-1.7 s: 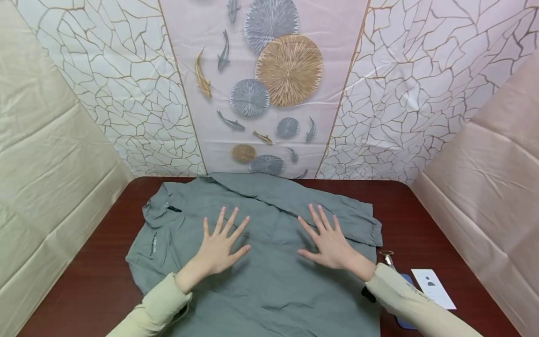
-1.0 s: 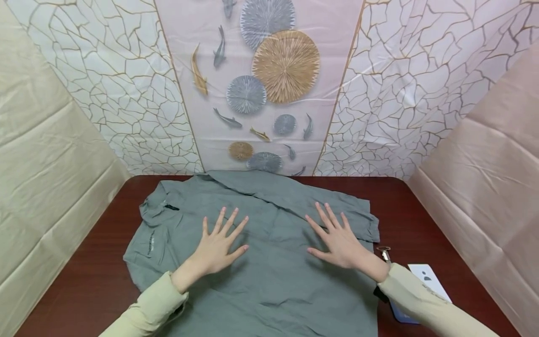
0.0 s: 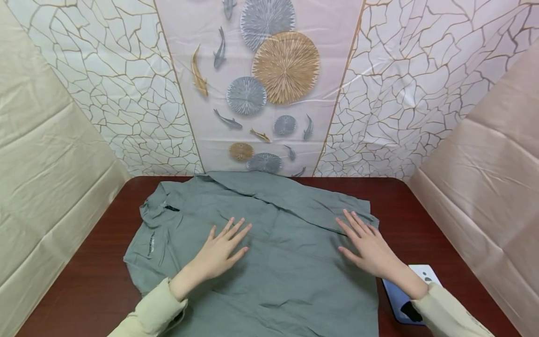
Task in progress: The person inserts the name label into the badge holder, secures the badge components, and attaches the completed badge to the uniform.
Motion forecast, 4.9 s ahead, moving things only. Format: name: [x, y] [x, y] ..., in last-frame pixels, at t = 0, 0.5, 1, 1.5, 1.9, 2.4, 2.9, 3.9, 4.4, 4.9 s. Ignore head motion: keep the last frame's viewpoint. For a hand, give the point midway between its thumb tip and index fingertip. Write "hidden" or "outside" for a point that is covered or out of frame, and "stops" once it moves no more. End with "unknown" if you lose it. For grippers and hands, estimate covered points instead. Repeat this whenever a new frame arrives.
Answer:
blue badge holder frame with clear window: [403, 300] [403, 300] [403, 300] [403, 300] [403, 300] [403, 300] [403, 300] [393, 290] [392, 285] [392, 277]
blue badge holder back plate: [403, 301] [403, 301] [403, 301] [403, 301] [403, 301] [403, 301] [403, 301] [404, 299] [403, 294] [401, 289]
left hand: [256, 236] [250, 235] [251, 239] [257, 252] [262, 262] [265, 270] [265, 272] [267, 275] [267, 272] [273, 271]
right hand: [342, 232] [359, 231] [374, 239] [387, 256] [396, 267] [399, 273] [397, 277] [402, 275] [408, 269] [404, 263]

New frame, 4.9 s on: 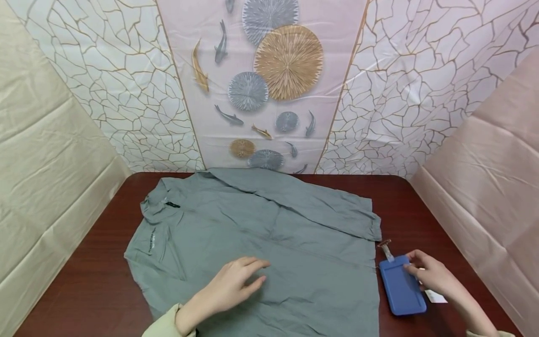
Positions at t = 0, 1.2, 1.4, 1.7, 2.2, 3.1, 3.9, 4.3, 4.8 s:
blue badge holder frame with clear window: [403, 286] [338, 275] [328, 275] [316, 280] [302, 286] [299, 273] [302, 256] [300, 245] [297, 245]
blue badge holder back plate: [403, 288] [339, 278] [329, 278] [316, 283] [302, 288] [301, 275] [303, 257] hidden hidden
metal badge pin with clear strap: [386, 249] [325, 236] [313, 236] [297, 240] [279, 244] [269, 244] [272, 247] [275, 249] [275, 253]
left hand: [274, 270] [284, 261] [285, 257] [284, 248] [275, 230] [271, 236] [273, 235] [278, 246] [283, 251]
right hand: [407, 262] [345, 251] [334, 250] [320, 254] [305, 256] [300, 250] [306, 245] [309, 244] [306, 241]

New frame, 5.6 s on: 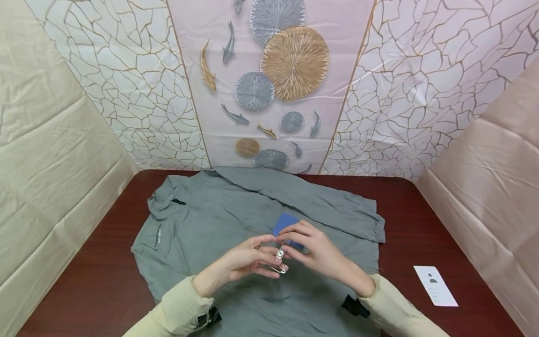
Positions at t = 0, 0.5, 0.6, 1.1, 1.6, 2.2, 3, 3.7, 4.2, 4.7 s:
blue badge holder frame with clear window: [288, 230] [288, 225] [288, 226] [290, 225] [290, 231] [306, 264] [300, 270] [297, 275] [297, 278] [276, 271]
blue badge holder back plate: [287, 227] [288, 221] [288, 222] [290, 222] [289, 230] [307, 268] [301, 274] [297, 280] [296, 283] [276, 271]
metal badge pin with clear strap: [280, 256] [280, 255] [281, 256] [282, 255] [276, 255] [274, 250] [278, 257] [277, 264] [277, 266] [266, 263]
left hand: [288, 247] [287, 246] [288, 247] [291, 249] [290, 249] [284, 248] [285, 258] [286, 265] [286, 268] [272, 257]
right hand: [285, 243] [284, 243] [285, 244] [289, 239] [293, 242] [286, 254] [289, 262] [289, 268] [290, 272] [310, 247]

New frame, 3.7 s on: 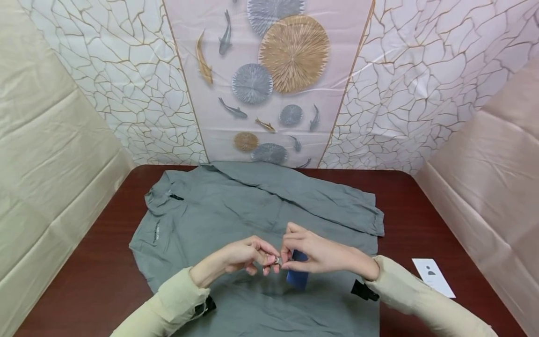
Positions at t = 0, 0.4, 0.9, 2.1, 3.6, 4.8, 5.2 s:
blue badge holder frame with clear window: [297, 271] [297, 274] [276, 267] [283, 259] [294, 270] [284, 258] [281, 252]
blue badge holder back plate: [297, 276] [297, 279] [276, 267] [283, 259] [294, 270] [284, 258] [281, 252]
metal badge pin with clear strap: [277, 260] [277, 263] [266, 259] [270, 239] [258, 245] [253, 259] [251, 268]
left hand: [286, 261] [286, 264] [271, 253] [276, 234] [268, 238] [270, 236] [276, 234]
right hand: [289, 264] [290, 268] [310, 243] [288, 240] [294, 241] [297, 232] [299, 227]

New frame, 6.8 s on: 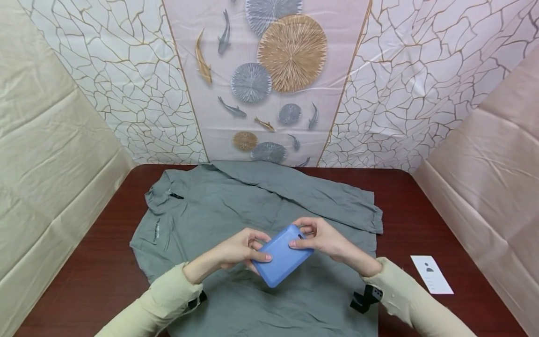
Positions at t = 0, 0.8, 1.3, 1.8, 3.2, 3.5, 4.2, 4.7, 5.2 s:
blue badge holder frame with clear window: [282, 256] [280, 261] [278, 266] [280, 265] [273, 266] [270, 262] [267, 250] stops
blue badge holder back plate: [283, 256] [287, 254] [288, 255] [289, 252] [311, 230] [317, 231] [321, 254] [320, 259] [316, 259]
left hand: [280, 254] [281, 255] [283, 256] [282, 258] [277, 260] [274, 256] [269, 242] stops
right hand: [293, 236] [295, 236] [295, 235] [298, 230] [324, 211] [330, 211] [326, 228] [326, 233] [336, 232]

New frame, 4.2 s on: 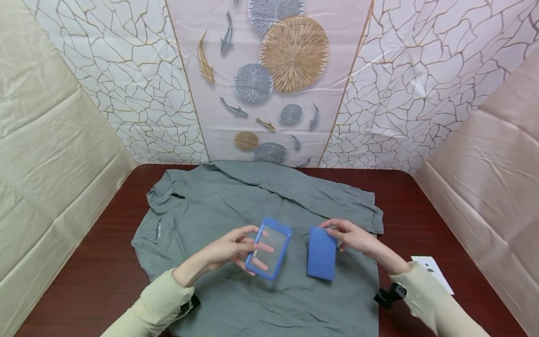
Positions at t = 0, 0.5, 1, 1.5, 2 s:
right hand: [327, 228] [327, 233] [337, 232] [371, 238] [414, 255]

